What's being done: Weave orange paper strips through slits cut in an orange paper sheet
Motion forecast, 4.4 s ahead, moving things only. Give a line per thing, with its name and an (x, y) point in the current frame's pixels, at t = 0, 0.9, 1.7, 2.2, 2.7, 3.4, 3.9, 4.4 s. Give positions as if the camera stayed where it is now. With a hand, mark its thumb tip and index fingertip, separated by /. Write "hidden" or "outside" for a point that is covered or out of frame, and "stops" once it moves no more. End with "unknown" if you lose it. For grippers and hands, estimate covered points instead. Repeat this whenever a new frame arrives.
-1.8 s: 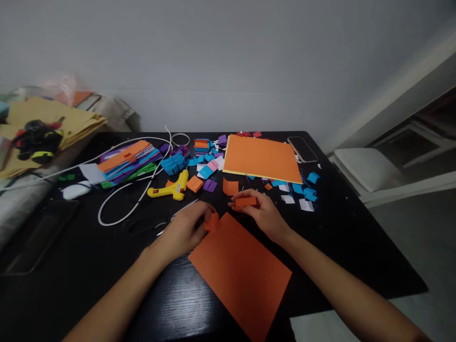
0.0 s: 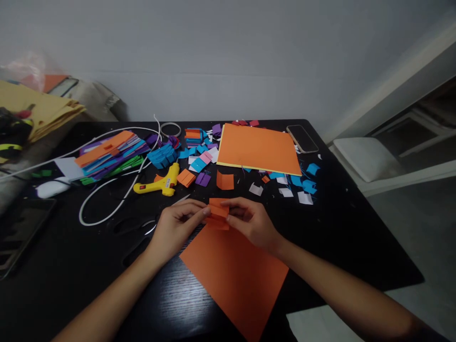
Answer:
stack of small folded orange papers: (218, 213) (217, 213) (217, 219) (210, 209) (209, 211) (209, 211) (205, 205) (209, 209)
small orange paper piece: (225, 181) (225, 181) (225, 181) (225, 181) (222, 181) (217, 195) (218, 210) (215, 221)
left hand: (210, 210)/(211, 221) (215, 216)/(200, 212) (212, 222)/(213, 215) (206, 211)/(206, 206) (206, 212)/(207, 206) (206, 211)/(207, 206) (203, 207)/(197, 201) (206, 210)/(204, 201)
right hand: (223, 217)/(220, 206) (222, 220)/(223, 197) (223, 218)/(223, 213) (230, 199)/(226, 189) (225, 202)/(220, 189) (231, 199)/(220, 192) (229, 204)/(223, 205) (223, 210)/(227, 194)

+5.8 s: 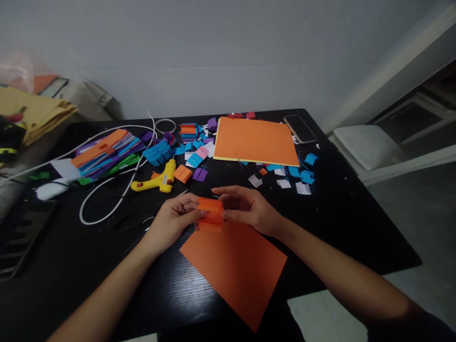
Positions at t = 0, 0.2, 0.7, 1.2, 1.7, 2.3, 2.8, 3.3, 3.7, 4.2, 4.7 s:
stack of small folded orange papers: (210, 212) (212, 215) (212, 216) (212, 232) (214, 241) (214, 217) (220, 222) (218, 218) (220, 223) (212, 209) (214, 213)
left hand: (211, 212)/(206, 209) (212, 213)/(207, 212) (213, 218)/(202, 215) (203, 231)/(203, 227) (200, 245)/(202, 235) (214, 227)/(206, 221) (210, 212)/(211, 209) (208, 208)/(210, 204) (212, 216)/(215, 207) (210, 210)/(206, 216) (208, 218)/(205, 214)
right hand: (222, 219)/(213, 193) (224, 221)/(211, 202) (222, 227)/(213, 202) (228, 235)/(215, 210) (229, 242)/(214, 216) (219, 219)/(214, 203) (216, 217)/(216, 206) (225, 216)/(225, 213) (224, 220)/(225, 217) (220, 209)/(222, 204) (221, 213)/(215, 212)

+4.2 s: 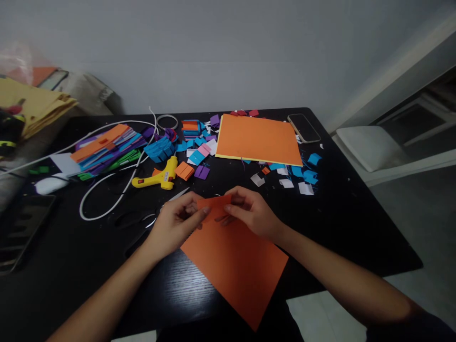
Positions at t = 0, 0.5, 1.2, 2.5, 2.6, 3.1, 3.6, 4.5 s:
left hand: (212, 208)/(208, 214) (211, 216)/(207, 212) (211, 210)/(208, 206) (218, 214)/(216, 213) (218, 213)/(216, 215) (211, 211)/(212, 216) (212, 209)/(213, 203) (207, 209)/(208, 204)
right hand: (223, 208)/(224, 202) (223, 212)/(218, 210) (226, 210)/(219, 205) (224, 212)/(220, 207) (224, 212)/(220, 208) (225, 217)/(214, 213) (225, 210)/(216, 208) (231, 206)/(222, 201)

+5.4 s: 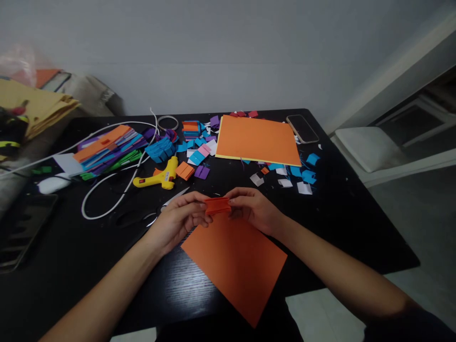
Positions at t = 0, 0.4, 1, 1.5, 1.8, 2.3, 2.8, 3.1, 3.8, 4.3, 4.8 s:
stack of small folded orange papers: (218, 205) (218, 206) (216, 203) (233, 178) (233, 176) stops
left hand: (209, 206)/(210, 202) (212, 203)/(202, 204) (210, 202)/(200, 202) (210, 199)/(200, 201) (213, 201)/(200, 202) (211, 201)/(201, 201) (207, 201)/(203, 201) (208, 204)/(206, 204) stops
right hand: (228, 202)/(226, 199) (225, 201)/(236, 199) (225, 205)/(222, 203) (239, 184)/(237, 180) (239, 183)/(236, 180) (244, 181)/(240, 177) (231, 207)/(220, 203) (239, 195)/(230, 194) (245, 197)/(251, 208) (238, 190)/(236, 195) (233, 205)/(217, 195)

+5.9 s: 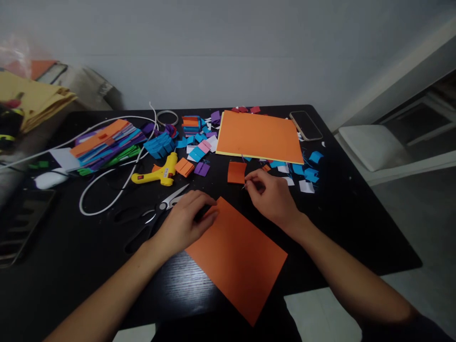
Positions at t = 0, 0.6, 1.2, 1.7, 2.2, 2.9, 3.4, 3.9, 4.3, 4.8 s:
large orange paper sheet: (235, 256) (234, 260) (232, 247) (228, 240) (210, 248) (234, 255) (220, 233) (201, 252) (199, 255) (196, 266)
left hand: (215, 211)/(216, 207) (221, 223)/(225, 211) (214, 206)/(214, 196) (199, 187)/(204, 192) (197, 208)/(206, 193) (221, 264)/(227, 195) (205, 228)/(220, 208) (221, 218)/(218, 201) (221, 226)/(219, 203) (218, 210)/(212, 213)
right hand: (252, 180)/(247, 181) (248, 181)/(244, 181) (225, 224)/(217, 192) (226, 208)/(227, 183) (223, 204)/(223, 196) (225, 198)/(230, 201) (219, 208)/(228, 206) (223, 207)/(222, 199) (222, 206)/(224, 195) (218, 219)/(218, 204)

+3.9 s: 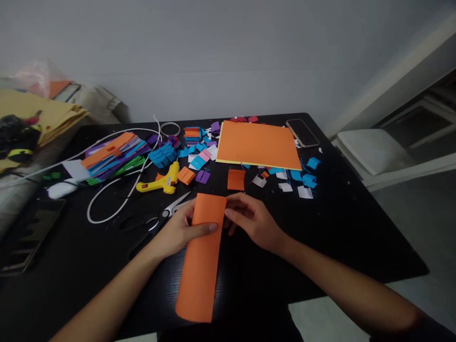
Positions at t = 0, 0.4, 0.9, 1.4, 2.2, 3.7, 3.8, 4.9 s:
large orange paper sheet: (202, 257) (200, 261) (197, 271) (192, 273) (183, 273) (182, 280) stops
left hand: (221, 224)/(219, 208) (221, 232)/(219, 210) (218, 217)/(213, 219) (217, 219)/(211, 220) (215, 224)/(211, 225) (215, 233)/(208, 234) stops
right hand: (223, 213)/(222, 205) (222, 213)/(224, 202) (218, 225)/(219, 211) (219, 228)/(218, 212) (219, 232)/(218, 220) (218, 240)/(216, 228) stops

